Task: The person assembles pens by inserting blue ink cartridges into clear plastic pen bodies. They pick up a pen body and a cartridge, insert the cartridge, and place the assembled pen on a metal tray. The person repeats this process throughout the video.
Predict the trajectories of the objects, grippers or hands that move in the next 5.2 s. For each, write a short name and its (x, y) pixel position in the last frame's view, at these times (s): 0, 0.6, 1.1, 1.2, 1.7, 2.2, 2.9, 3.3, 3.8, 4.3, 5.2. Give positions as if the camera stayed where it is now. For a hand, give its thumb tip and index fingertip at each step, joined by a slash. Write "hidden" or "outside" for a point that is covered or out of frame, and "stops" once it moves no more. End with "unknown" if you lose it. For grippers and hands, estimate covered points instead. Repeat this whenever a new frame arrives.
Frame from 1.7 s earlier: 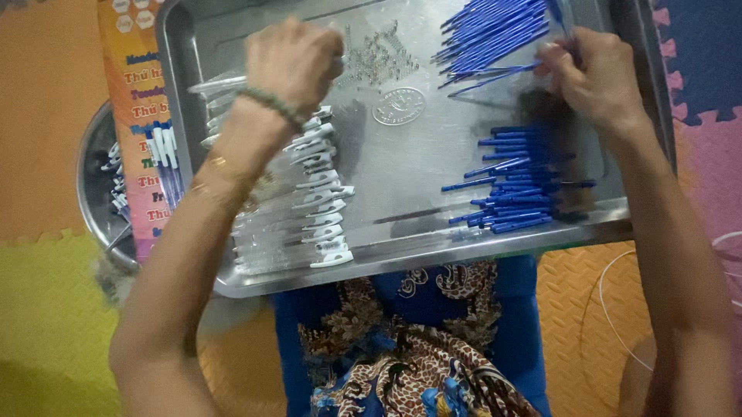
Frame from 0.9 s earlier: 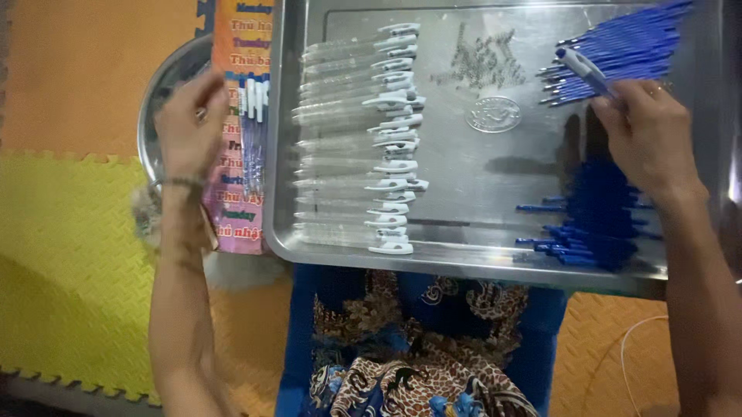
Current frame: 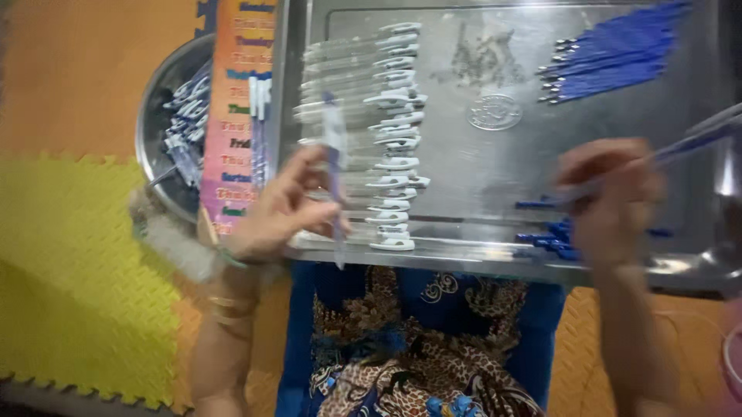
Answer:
blue and white pen with barcode label: (661, 159) (538, 213) (530, 221) (531, 223) (539, 232) (540, 245) (547, 249) (551, 255) (486, 306) (567, 198) (650, 168)
clear pen with white clip: (335, 180) (409, 219) (413, 225) (414, 227) (423, 228) (428, 229) (435, 226) (439, 227) (436, 225) (437, 226) (429, 204)
left hand: (335, 205)/(339, 149) (411, 223)/(428, 200) (419, 230)/(432, 198) (422, 231)/(434, 198) (430, 236)/(433, 198) (434, 229)/(446, 196) (444, 232)/(453, 193) (443, 235)/(446, 198) (443, 233)/(447, 197) (451, 220)/(473, 194) (459, 206)/(472, 187)
right hand: (634, 161)/(578, 167) (449, 210)/(460, 204) (446, 211)/(457, 207) (445, 212)/(455, 207) (451, 212)/(463, 209) (459, 221)/(466, 218) (464, 217)/(480, 214) (469, 222)/(485, 221) (443, 238)/(442, 242) (508, 183)/(494, 182) (611, 173)/(593, 168)

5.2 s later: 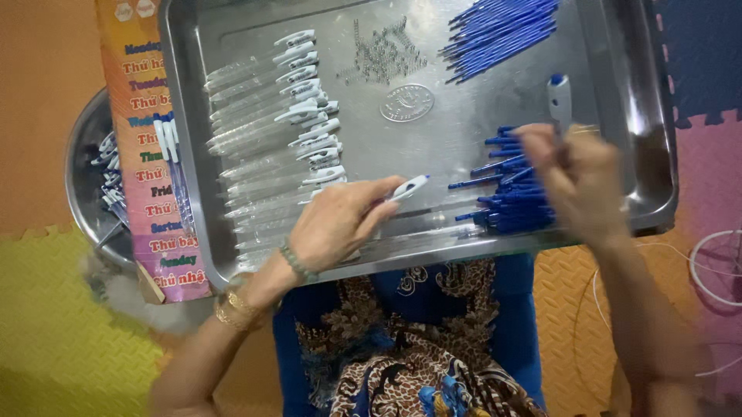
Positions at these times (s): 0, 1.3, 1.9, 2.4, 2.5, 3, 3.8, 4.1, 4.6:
blue and white pen with barcode label: (561, 127) (548, 63) (574, 17) (607, 69) (608, 77) (567, 186) (476, 218) (474, 215) (465, 273)
clear pen with white clip: (365, 210) (284, 90) hidden hidden hidden hidden hidden hidden hidden
thin blue ink cartridge: hidden (500, 91) (531, 70) (520, 86) stops
clear pen with white clip: (170, 173) (170, 173) (170, 173) (181, 177) (182, 175) (312, 219) (376, 233) (379, 234) (381, 240)
left hand: (395, 205)/(405, 182) (300, 77)/(297, 94) (149, 123)/(142, 106) (183, 169)/(179, 167) (181, 171)/(182, 170) (314, 227)/(317, 190) (381, 237)/(386, 200) (385, 241)/(386, 203) (392, 248)/(390, 208)
right hand: (527, 140)/(513, 137) (526, 80)/(530, 83) (567, 37)/(572, 14) (561, 66)/(544, 83) (565, 75)/(539, 99) (488, 184)/(474, 200) (393, 220)/(396, 212) (389, 222)/(395, 213) (393, 231)/(393, 230)

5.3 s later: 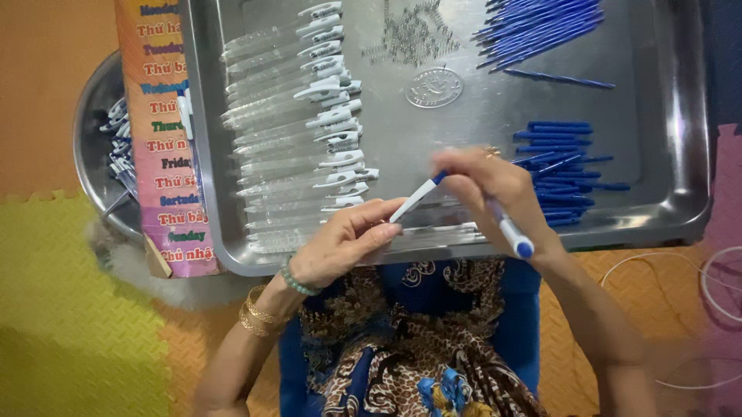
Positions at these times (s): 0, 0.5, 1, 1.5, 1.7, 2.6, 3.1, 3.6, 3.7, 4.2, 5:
blue and white pen with barcode label: (502, 220) (542, 186) (575, 181) (509, 128) (528, 125) (573, 107) (534, 90) (549, 70) (558, 71) (593, 136) (493, 219)
clear pen with white clip: (383, 228) (370, 235) (367, 223) (369, 136) (350, 123) (335, 120) (294, 144) hidden hidden hidden hidden
blue plastic pen plunger: (438, 178) (467, 174) hidden hidden hidden hidden hidden hidden hidden hidden hidden
thin blue ink cartridge: hidden hidden hidden hidden (447, 156) (517, 98) (537, 58) (556, 32) hidden hidden hidden
clear pen with white clip: (191, 151) (191, 151) (191, 151) (191, 151) (191, 151) (191, 151) (191, 151) (198, 148) (200, 149) (153, 155) (373, 215)
left hand: (395, 226)/(412, 198) (384, 233)/(405, 203) (387, 221)/(410, 194) (421, 167)/(398, 154) (403, 140)/(387, 140) (350, 120)/(355, 110) (307, 155)/(315, 133) (196, 136)/(182, 115) (203, 140)/(195, 127) (159, 145)/(161, 127) (377, 222)/(383, 188)
right hand: (451, 174)/(434, 167) (497, 143)/(496, 169) (574, 156)/(580, 142) (451, 151)/(425, 161) (462, 163)/(441, 170) (570, 106)/(548, 96) (560, 81)/(536, 58) (578, 76)/(541, 28) (555, 82)/(541, 35) (615, 106)/(572, 114) (407, 211)/(414, 207)

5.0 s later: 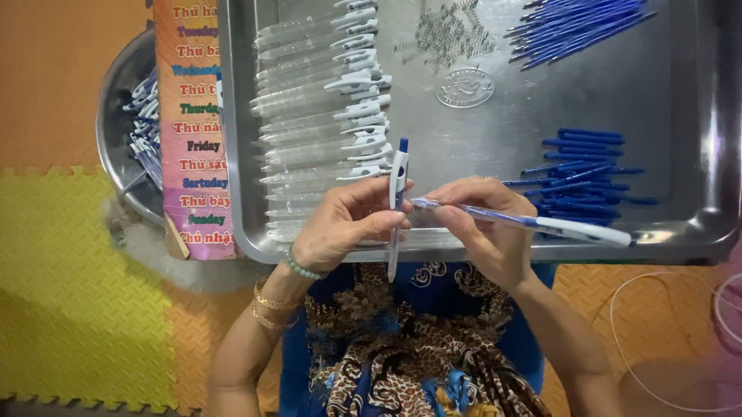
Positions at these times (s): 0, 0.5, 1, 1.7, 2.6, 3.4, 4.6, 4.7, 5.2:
blue and white pen with barcode label: (524, 221) (512, 222) (512, 253) (529, 255) (537, 240) (539, 238) (526, 193) (516, 188) (671, 77)
clear pen with white clip: (397, 210) (400, 207) (406, 221) (420, 222) (421, 220) (427, 220) (411, 222) (412, 222) (392, 215)
blue plastic pen plunger: hidden hidden hidden hidden hidden hidden hidden (487, 185) (611, 96)
left hand: (403, 217)/(409, 184) (409, 213)/(415, 180) (416, 223)/(420, 194) (429, 225)/(441, 197) (427, 219)/(440, 198) (435, 227)/(437, 199) (424, 222)/(450, 186) (424, 222)/(451, 187) (410, 217)/(432, 182)
right hand: (436, 208)/(443, 204) (425, 207)/(436, 205) (424, 216)/(435, 217) (442, 220)/(460, 221) (452, 208)/(465, 214) (449, 210)/(465, 213) (471, 176)/(469, 181) (476, 171)/(479, 181) (624, 60)/(605, 94)

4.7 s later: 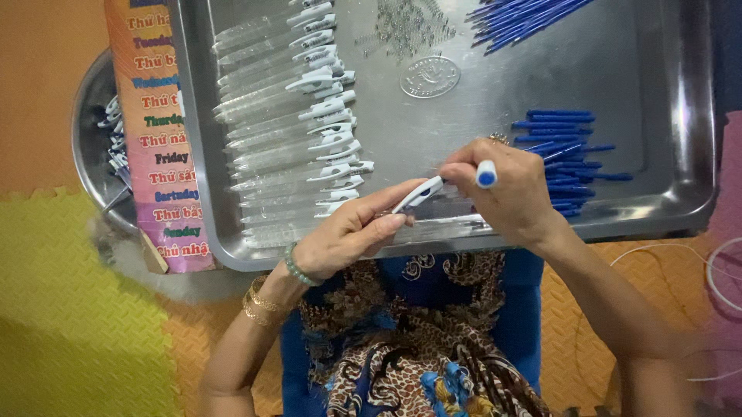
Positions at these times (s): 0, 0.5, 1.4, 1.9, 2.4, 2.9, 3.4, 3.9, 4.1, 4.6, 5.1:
blue and white pen with barcode label: (487, 176) (632, 50) (600, 66) (635, 28) (610, 80) (524, 47) (612, 31) outside (656, 10) stops
clear pen with white clip: (383, 219) (362, 213) (375, 194) (357, 173) (341, 166) (355, 173) (343, 166) (326, 48) (330, 26) (273, 59) hidden
blue plastic pen plunger: (446, 177) (557, 76) (520, 110) (556, 51) (562, 138) stops
thin blue ink cartridge: hidden (470, 133) (452, 152) (428, 131) (414, 120) (437, 128) (496, 78) (558, 21) (564, 25) (564, 23) (562, 33)
left hand: (397, 218)/(422, 180) (382, 214)/(403, 176) (420, 175)/(442, 156) (399, 155)/(417, 137) (382, 148)/(400, 129) (394, 154)/(415, 132) (386, 144)/(407, 132) (368, 48)/(383, 24) (360, 26)/(352, 30) (332, 61)/(328, 51) (145, 57)/(143, 36)
right hand: (445, 161)/(450, 172) (584, 36)/(569, 72) (544, 67)/(532, 93) (591, 21)/(575, 45) (577, 82)/(581, 85) (480, 86)/(472, 104) (565, 33)/(561, 51) outside/(597, 9) outside/(609, 11) outside outside

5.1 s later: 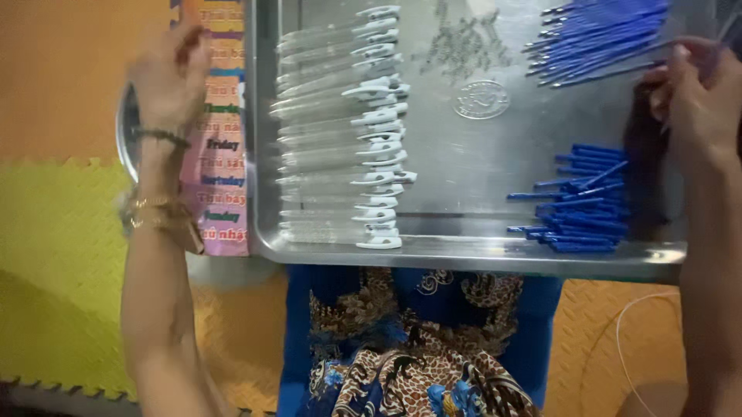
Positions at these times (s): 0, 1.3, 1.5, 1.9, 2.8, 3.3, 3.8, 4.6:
blue and white pen with barcode label: (710, 64) (659, 138) (540, 189) (532, 199) (529, 211) (529, 253) (604, 234) (623, 101)
clear pen with white clip: (245, 133) (324, 158) (397, 206) (405, 212) (416, 215) (428, 220) (421, 216) (414, 242)
left hand: (217, 48)/(218, 29) (327, 160)/(323, 120) (392, 199)/(403, 163) (402, 203)/(420, 176) (423, 220)/(432, 180) (434, 221)/(438, 182) (429, 214)/(441, 181) (420, 243)/(446, 208)
right hand: (680, 47)/(678, 43) (654, 125)/(599, 140) (454, 195)/(464, 189) (445, 197)/(461, 192) (438, 204)/(454, 198) (447, 219)/(458, 221) (507, 205)/(501, 218) (570, 109)/(561, 137)

